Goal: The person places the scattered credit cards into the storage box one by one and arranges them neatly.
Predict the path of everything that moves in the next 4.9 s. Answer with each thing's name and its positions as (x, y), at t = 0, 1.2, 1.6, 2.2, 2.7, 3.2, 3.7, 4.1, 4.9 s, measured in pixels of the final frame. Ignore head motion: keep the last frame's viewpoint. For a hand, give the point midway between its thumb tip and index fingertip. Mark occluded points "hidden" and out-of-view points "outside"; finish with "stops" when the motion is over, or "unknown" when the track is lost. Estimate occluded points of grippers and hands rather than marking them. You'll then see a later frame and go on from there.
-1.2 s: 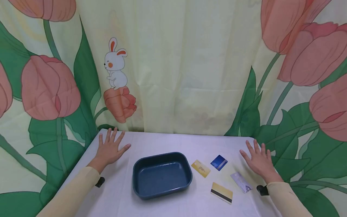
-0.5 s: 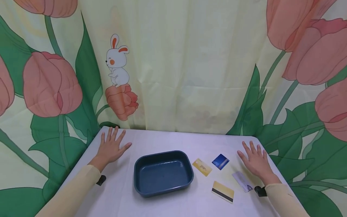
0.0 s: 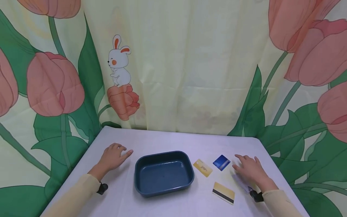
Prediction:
gold credit card: (223, 193) (223, 193) (223, 193) (223, 193) (222, 192) (221, 190) (219, 184) (218, 175) (200, 163)
left hand: (130, 152) (139, 161) (141, 163) stops
right hand: (236, 162) (225, 185) (224, 188) (224, 191) (224, 188) (224, 187) (223, 181) (222, 172) (204, 160)

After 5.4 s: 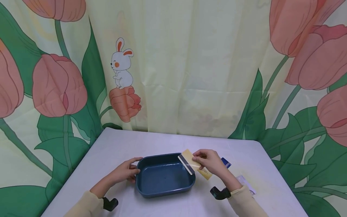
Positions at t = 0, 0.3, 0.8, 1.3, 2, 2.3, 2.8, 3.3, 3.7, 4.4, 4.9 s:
gold credit card: (189, 162) (186, 164) (182, 167) (176, 166) (168, 166) (164, 166) (161, 166) (159, 166) (158, 164) (155, 165) (152, 165)
right hand: (194, 159) (191, 161) (187, 164) (180, 163) (171, 163) (168, 162) (164, 162) (162, 162) (160, 161) (156, 164) (156, 166)

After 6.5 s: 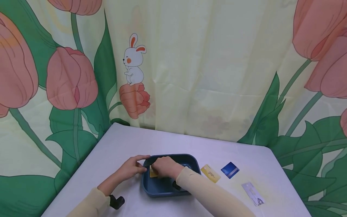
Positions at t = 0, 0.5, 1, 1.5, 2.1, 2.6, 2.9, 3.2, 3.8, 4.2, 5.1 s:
right hand: (158, 176) (158, 174) (157, 170) (160, 164) (168, 155) (176, 150) (183, 149) (191, 151) (200, 157) (204, 162) (206, 169)

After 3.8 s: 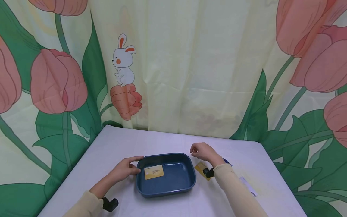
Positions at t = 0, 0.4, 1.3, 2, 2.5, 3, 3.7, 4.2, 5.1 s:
gold credit card: (203, 170) (203, 170) (203, 170) (205, 172) (207, 172) (206, 165) (207, 156) (200, 150) (191, 149)
right hand: (194, 155) (198, 160) (200, 167) (202, 166) (204, 164) (208, 157) (209, 150) (206, 140) (198, 145)

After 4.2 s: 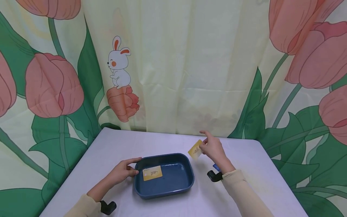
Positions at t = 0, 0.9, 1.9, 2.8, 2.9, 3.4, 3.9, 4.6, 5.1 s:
gold credit card: (196, 149) (187, 148) (179, 154) (170, 162) (170, 164) (166, 171) (164, 177) (159, 184) (156, 187)
right hand: (203, 139) (195, 145) (187, 150) (180, 158) (179, 160) (174, 166) (171, 172) (168, 177) (165, 179)

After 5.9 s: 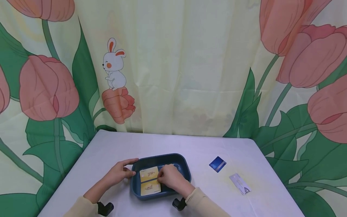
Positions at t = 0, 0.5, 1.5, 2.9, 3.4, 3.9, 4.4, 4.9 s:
right hand: (159, 181) (158, 179) (166, 175) (179, 166) (185, 162) (191, 161) (198, 164) (208, 168)

